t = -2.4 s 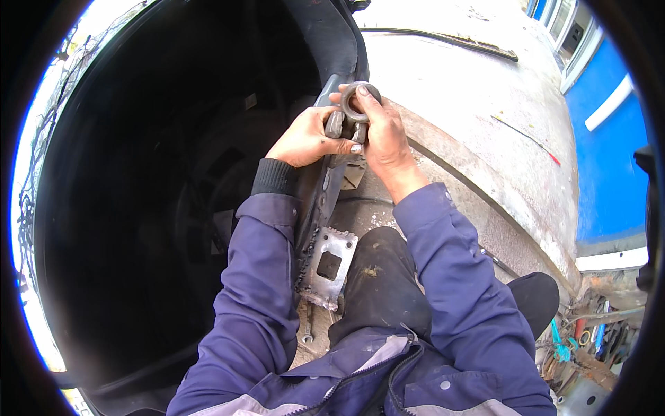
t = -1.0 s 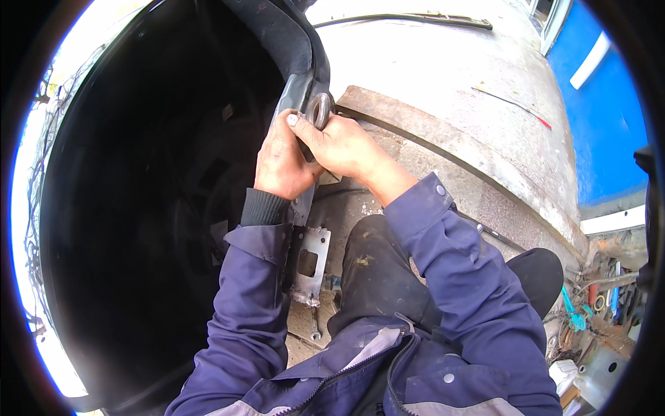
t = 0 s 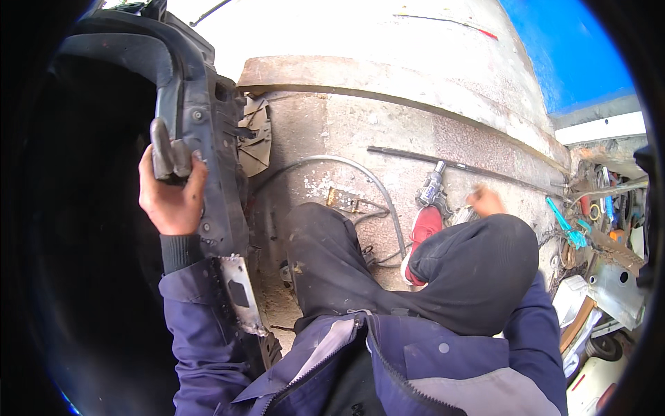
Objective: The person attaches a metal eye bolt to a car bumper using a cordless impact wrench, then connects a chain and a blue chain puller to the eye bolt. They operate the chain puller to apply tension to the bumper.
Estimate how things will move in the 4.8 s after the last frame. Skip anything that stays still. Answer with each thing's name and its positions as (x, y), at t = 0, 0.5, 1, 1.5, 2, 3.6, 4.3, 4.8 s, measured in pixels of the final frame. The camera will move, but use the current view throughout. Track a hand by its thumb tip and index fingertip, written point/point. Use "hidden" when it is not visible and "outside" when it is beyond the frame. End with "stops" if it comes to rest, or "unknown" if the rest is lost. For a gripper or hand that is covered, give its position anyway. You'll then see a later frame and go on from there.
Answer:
metal eye bolt clamp: (167, 153) (157, 155) (182, 146) (190, 137) (173, 138) stops
cordless impact wrench: (436, 193) (439, 197) (470, 145) (382, 131) (308, 183) (269, 189) stops
left hand: (194, 157)/(162, 141) (190, 155)/(159, 138) (196, 156)/(164, 138) (206, 154)/(169, 136) (196, 149)/(163, 135) (194, 153)/(164, 138) (203, 159)/(175, 149) (197, 153)/(184, 124)
right hand: (465, 197)/(476, 188) (444, 216)/(450, 191) (462, 160)/(458, 142) (366, 140)/(368, 120) (297, 192)/(288, 183) (261, 194)/(253, 196) (256, 192)/(248, 193) (256, 191)/(247, 192)

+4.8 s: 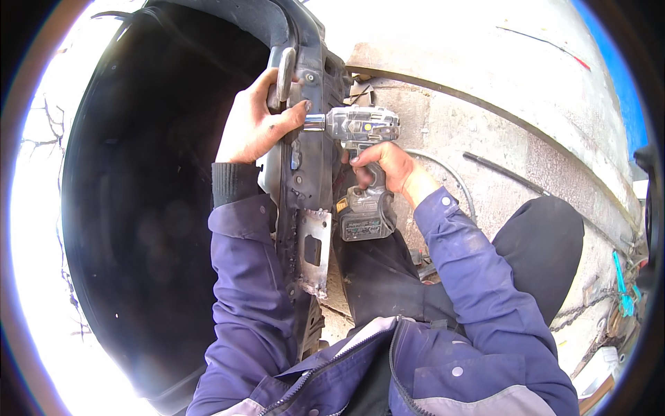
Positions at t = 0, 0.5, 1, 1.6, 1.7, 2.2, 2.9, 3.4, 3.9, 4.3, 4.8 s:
metal eye bolt clamp: (285, 85) (288, 92) (281, 94) (274, 93) (268, 94) (262, 92) stops
cordless impact wrench: (365, 162) (365, 159) (364, 158) (363, 153) (362, 152) (361, 148) stops
left hand: (309, 106)/(298, 79) (318, 98)/(305, 87) (314, 98)/(300, 87) (303, 92)/(295, 86) (301, 90)/(295, 85) (288, 85)/(288, 85) (291, 84)/(288, 86) stops

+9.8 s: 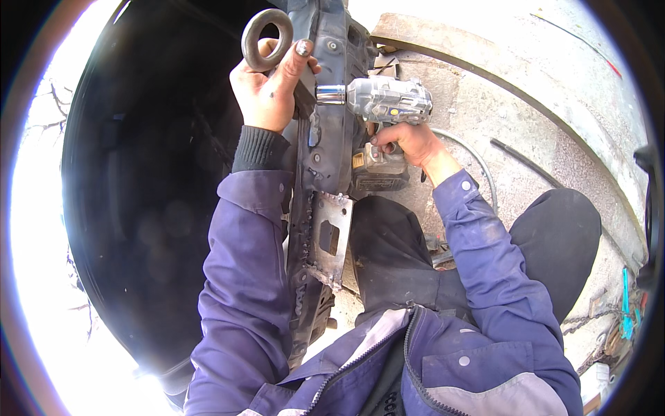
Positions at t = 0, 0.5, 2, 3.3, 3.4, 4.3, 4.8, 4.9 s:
metal eye bolt clamp: (275, 61) (279, 57) (262, 52) (253, 50) (254, 52) (282, 45) (281, 42) (275, 41)
cordless impact wrench: (386, 123) (385, 122) (479, 193) (505, 252) stops
metal chain with hook: (590, 319) (590, 319) (590, 319) (537, 308) (538, 311) (638, 258) (597, 225) (585, 212)
left hand: (306, 47)/(304, 48) (303, 47)/(304, 51) (275, 24)/(285, 21) (252, 18)/(261, 14) (256, 18)/(265, 15) (301, 35)/(307, 24) (300, 38)/(295, 7) (297, 38)/(283, 3)
right hand: (373, 141)/(370, 128) (375, 141)/(366, 126) (478, 186)/(481, 185) (524, 321)/(527, 325) (524, 320)/(523, 324) unknown

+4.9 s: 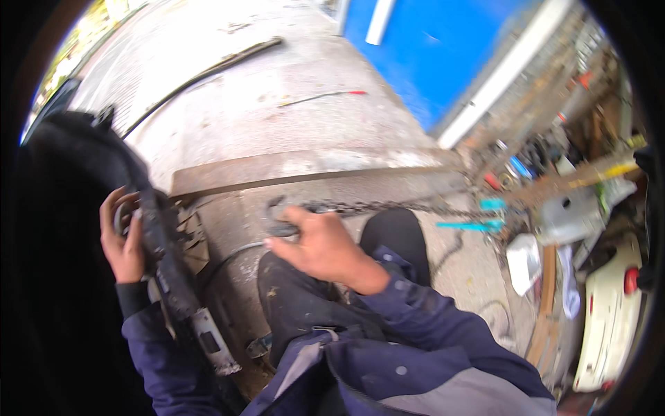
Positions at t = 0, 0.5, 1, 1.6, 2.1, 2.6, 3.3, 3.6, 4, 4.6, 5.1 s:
metal eye bolt clamp: (126, 220) (135, 230) stops
metal chain with hook: (359, 208) (385, 222) (412, 240) (421, 245) (434, 269) (444, 266) (433, 282) (418, 284) (432, 273) (403, 258) (405, 268)
blue lever chain puller: (486, 218) (486, 218) (486, 218) (486, 218) (501, 234) (502, 237) (508, 236) (497, 234) (492, 229) (501, 222) (498, 223)
left hand: (136, 216)/(124, 191) (333, 192)/(327, 172) (443, 239)/(424, 238) (457, 248)/(448, 259) (463, 278)/(453, 290) (461, 278)/(455, 291) (415, 316)/(410, 325) (405, 313)/(392, 319) (431, 294)/(418, 290) (335, 284)/(343, 263) (320, 294)/(318, 284)
right hand: (274, 243)/(283, 219) (297, 279)/(301, 256) (292, 307)/(287, 292) (501, 283)/(502, 274) (489, 248)/(498, 240) (502, 257)/(491, 258) (512, 257)/(497, 258) (502, 251)/(487, 254) (476, 247)/(495, 242) (477, 220)/(485, 238) (485, 231)/(488, 243)

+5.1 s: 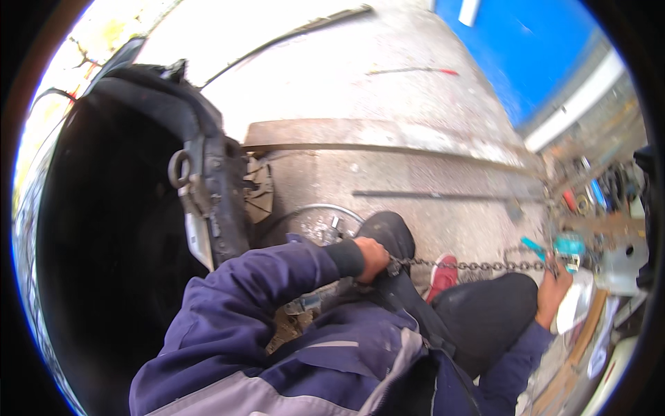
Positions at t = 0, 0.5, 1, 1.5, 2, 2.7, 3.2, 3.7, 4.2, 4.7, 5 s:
metal eye bolt clamp: (185, 179) (185, 179) (185, 179) (185, 179) (206, 155) (195, 163) (209, 165) stops
metal chain with hook: (462, 266) (395, 186) (385, 162) (395, 174) (379, 187) (408, 197) (408, 197) (430, 239) (440, 238) (441, 236) (436, 225)
blue lever chain puller: (564, 250) (563, 248) (580, 230) (570, 245) (562, 229) (562, 229) (561, 227) (576, 261) (573, 259) (589, 266) (591, 266)
left hand: (370, 271)/(371, 260) (199, 165)/(193, 156) (165, 157)/(159, 150) (152, 141)/(153, 105) (205, 160)/(203, 124) (189, 150)/(190, 130) (375, 267)/(394, 251) (529, 269)/(534, 254) (542, 269)/(539, 265) (560, 276)/(551, 273) (551, 278)/(542, 275)
right hand: (550, 255)/(548, 269) (551, 238)/(552, 254) (559, 212)/(559, 223) (555, 221)/(557, 243) (512, 224)/(523, 221) (527, 253)/(537, 258) (538, 238)/(546, 236) (555, 282)/(546, 280) (557, 282)/(546, 279) (575, 279)/(565, 284) (579, 277)/(569, 281)

